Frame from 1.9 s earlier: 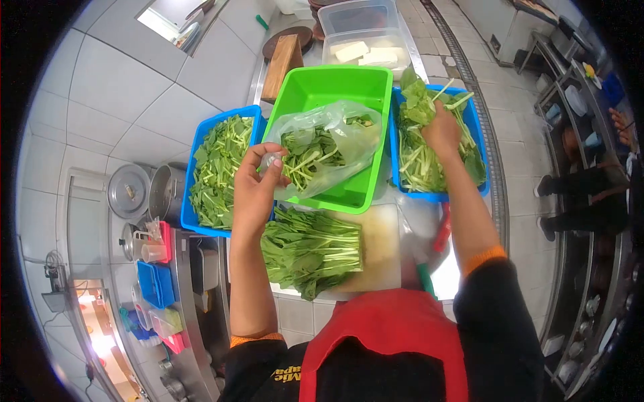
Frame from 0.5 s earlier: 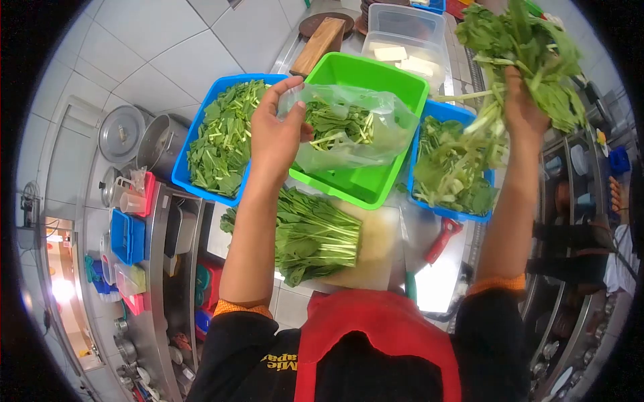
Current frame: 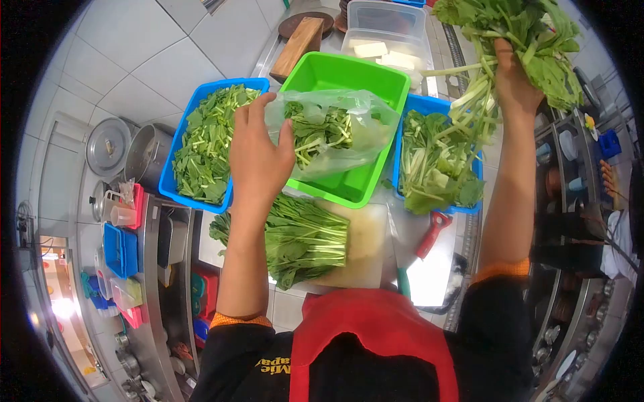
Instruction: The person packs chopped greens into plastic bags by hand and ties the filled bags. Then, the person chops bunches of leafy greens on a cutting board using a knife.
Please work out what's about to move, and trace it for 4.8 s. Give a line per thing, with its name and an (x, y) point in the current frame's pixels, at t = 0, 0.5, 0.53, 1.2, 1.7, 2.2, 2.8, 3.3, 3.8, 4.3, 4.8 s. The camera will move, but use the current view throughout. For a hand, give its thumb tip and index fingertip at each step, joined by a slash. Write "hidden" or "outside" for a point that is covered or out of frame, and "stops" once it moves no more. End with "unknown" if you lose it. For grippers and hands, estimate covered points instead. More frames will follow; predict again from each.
clear plastic bag of greens: (334, 133) (331, 133) (331, 132) (328, 135) (328, 135) (328, 135) (328, 135) (328, 131) (323, 125) (313, 122) (317, 96)
large handful of leafy greens: (508, 48) (501, 40) (502, 39) (518, 23) (462, 40) (355, 56) (409, 44) (388, 17) (328, 115) (320, 126) hidden
left hand: (286, 122)/(272, 93) (278, 126)/(265, 115) (279, 127)/(266, 117) (440, 132)/(423, 106) (367, 48)/(373, 50) (322, 50)/(321, 41) (375, 75)/(365, 66) (281, 105)/(274, 106) (273, 60)/(281, 62) (271, 65)/(274, 77) (252, 29)/(255, 35)

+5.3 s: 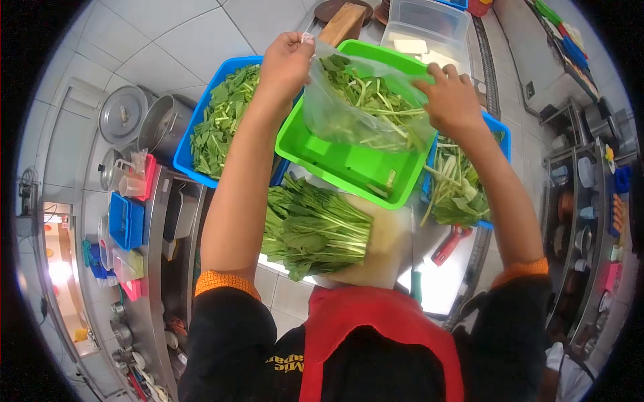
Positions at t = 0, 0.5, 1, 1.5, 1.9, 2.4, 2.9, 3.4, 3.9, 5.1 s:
clear plastic bag of greens: (367, 103) (375, 104) (379, 104) (367, 107) (368, 106) (394, 111) (388, 113) (403, 120) (399, 122) (390, 118)
short green stalk piece: (389, 181) (389, 159) (388, 133) (387, 102) hidden hidden hidden hidden hidden hidden
left hand: (315, 34)/(312, 39) (339, 24)/(335, 28) (316, 41)/(314, 44) (321, 42)/(319, 48) (316, 49)/(315, 54) (323, 57)/(321, 60) (303, 78)/(296, 64) (329, 100)/(319, 77) (316, 111)/(307, 88) (307, 102)/(303, 87)
right hand: (431, 90)/(425, 82) (387, 182)/(380, 178) (376, 187)/(367, 185) (388, 121)/(383, 98) (417, 122)/(418, 114) (408, 125)/(399, 111) (493, 186)/(498, 176) (473, 183)/(471, 169) (491, 214)/(478, 189) (450, 158)/(447, 139)

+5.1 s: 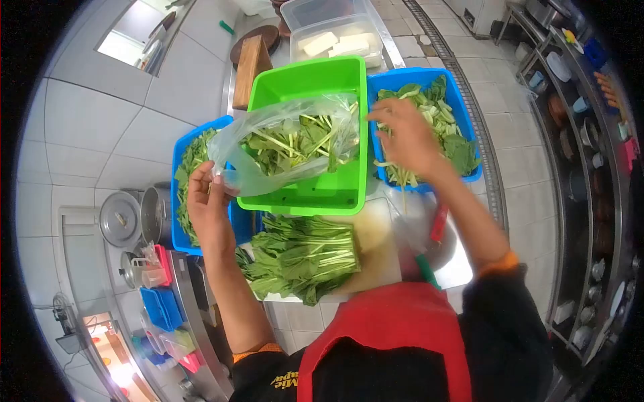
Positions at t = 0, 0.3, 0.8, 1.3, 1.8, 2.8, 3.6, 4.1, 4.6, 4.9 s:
clear plastic bag of greens: (288, 144) (290, 145) (298, 139) (290, 143) (288, 128) (271, 146) (301, 130) (292, 132) (286, 132) (286, 120)
handful of leafy greens: hidden hidden (405, 156) (405, 115) (383, 6) (287, 131) hidden hidden hidden hidden
left hand: (217, 170)/(212, 157) (227, 167)/(223, 154) (246, 152)/(241, 137) (233, 155)/(227, 140) (231, 117)/(221, 95) (216, 128)/(207, 105) (251, 115)/(244, 92) (222, 123)/(214, 96) (227, 128)/(216, 95) (212, 121)/(201, 93)
right hand: (384, 137)/(370, 122) (433, 162)/(394, 147) (409, 163)/(389, 137) (406, 125)/(401, 100) (359, 24)/(357, 16) (277, 127)/(257, 122) (286, 142)/(271, 134) (338, 90)/(318, 79) (320, 115)/(303, 103) (336, 86)/(329, 62)

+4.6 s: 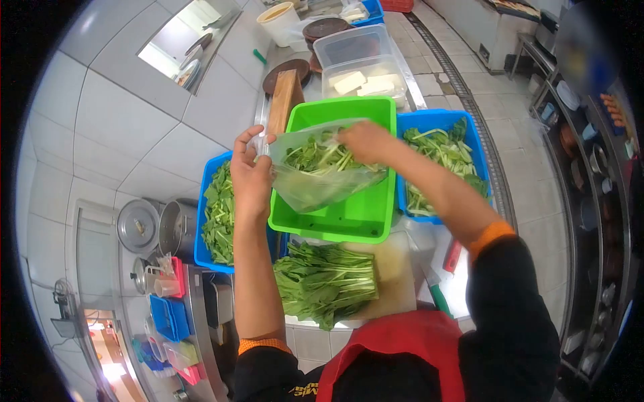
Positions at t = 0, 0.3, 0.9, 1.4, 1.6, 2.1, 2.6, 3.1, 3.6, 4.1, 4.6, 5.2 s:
clear plastic bag of greens: (322, 165) (324, 154) (341, 160) (334, 164) (336, 162) (348, 158) (331, 165) (338, 163) (333, 166) (336, 165) (344, 168) (355, 167)
left hand: (273, 155)/(265, 123) (259, 147)/(249, 119) (289, 128)/(285, 113) (280, 142)/(280, 125) (284, 143)/(283, 124) (312, 152)/(313, 127) (284, 164)/(284, 143) (345, 169)/(339, 142) (348, 171)/(343, 164) (329, 171)/(332, 161) (328, 180)/(324, 172) (319, 167)/(309, 128)
right hand: (351, 151)/(336, 139) (368, 126)/(363, 104) (338, 129)/(345, 115) (359, 141)/(342, 129) (396, 166)/(388, 158) (331, 167)/(333, 162) (363, 175)/(358, 166) (371, 158)/(366, 158) (371, 155)/(367, 155) (377, 157)/(377, 156) (392, 143)/(387, 153) (420, 145)/(419, 144)

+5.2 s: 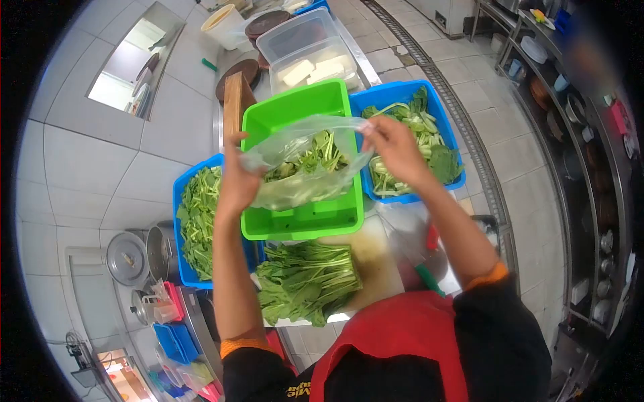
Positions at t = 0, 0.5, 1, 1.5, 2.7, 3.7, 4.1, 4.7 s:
clear plastic bag of greens: (304, 163) (281, 171) (286, 171) (280, 175) (282, 172) (276, 177) (290, 180) (292, 188)
handful of green stalks and leaves: hidden (406, 146) (412, 146) (404, 134) (356, 41) (285, 158) (279, 185) hidden
left hand: (269, 170)/(251, 132) (211, 200)/(213, 201) (215, 181)/(226, 183) (221, 178)/(231, 178) (220, 159)/(223, 145) (210, 176)/(214, 161) (238, 207)/(236, 191) (244, 231)/(241, 215)
right hand: (370, 125)/(370, 124) (432, 154)/(440, 136) (413, 179)/(400, 134) (413, 148)/(409, 124) (375, 53)/(372, 47) (312, 156)/(303, 145) (301, 180)/(296, 179) (395, 200)/(391, 193)

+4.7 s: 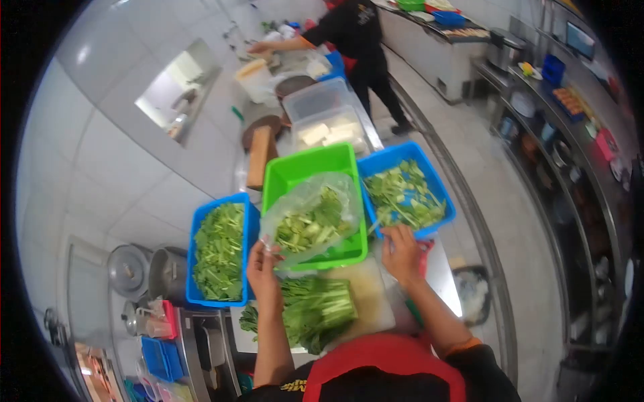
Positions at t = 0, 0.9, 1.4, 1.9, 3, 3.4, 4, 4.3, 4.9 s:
small sprig of leafy greens: hidden (383, 201) (391, 217) (393, 227) (365, 304) (350, 297) (354, 294) (337, 238) (308, 227)
left hand: (268, 246)/(267, 235) (267, 246)/(264, 231) (268, 247)/(268, 234) (261, 264)/(259, 250) (358, 275)/(371, 282) (317, 254)/(332, 259) (348, 309)/(337, 273) (291, 292)/(276, 272) (277, 269)/(276, 263)
right hand: (387, 235)/(384, 229) (378, 214)/(394, 198) (374, 227)/(380, 217) (405, 238)/(399, 227) (375, 309)/(375, 311) (355, 309)/(369, 278) (346, 285)/(347, 278) (336, 225)/(339, 226) (321, 246)/(306, 228)

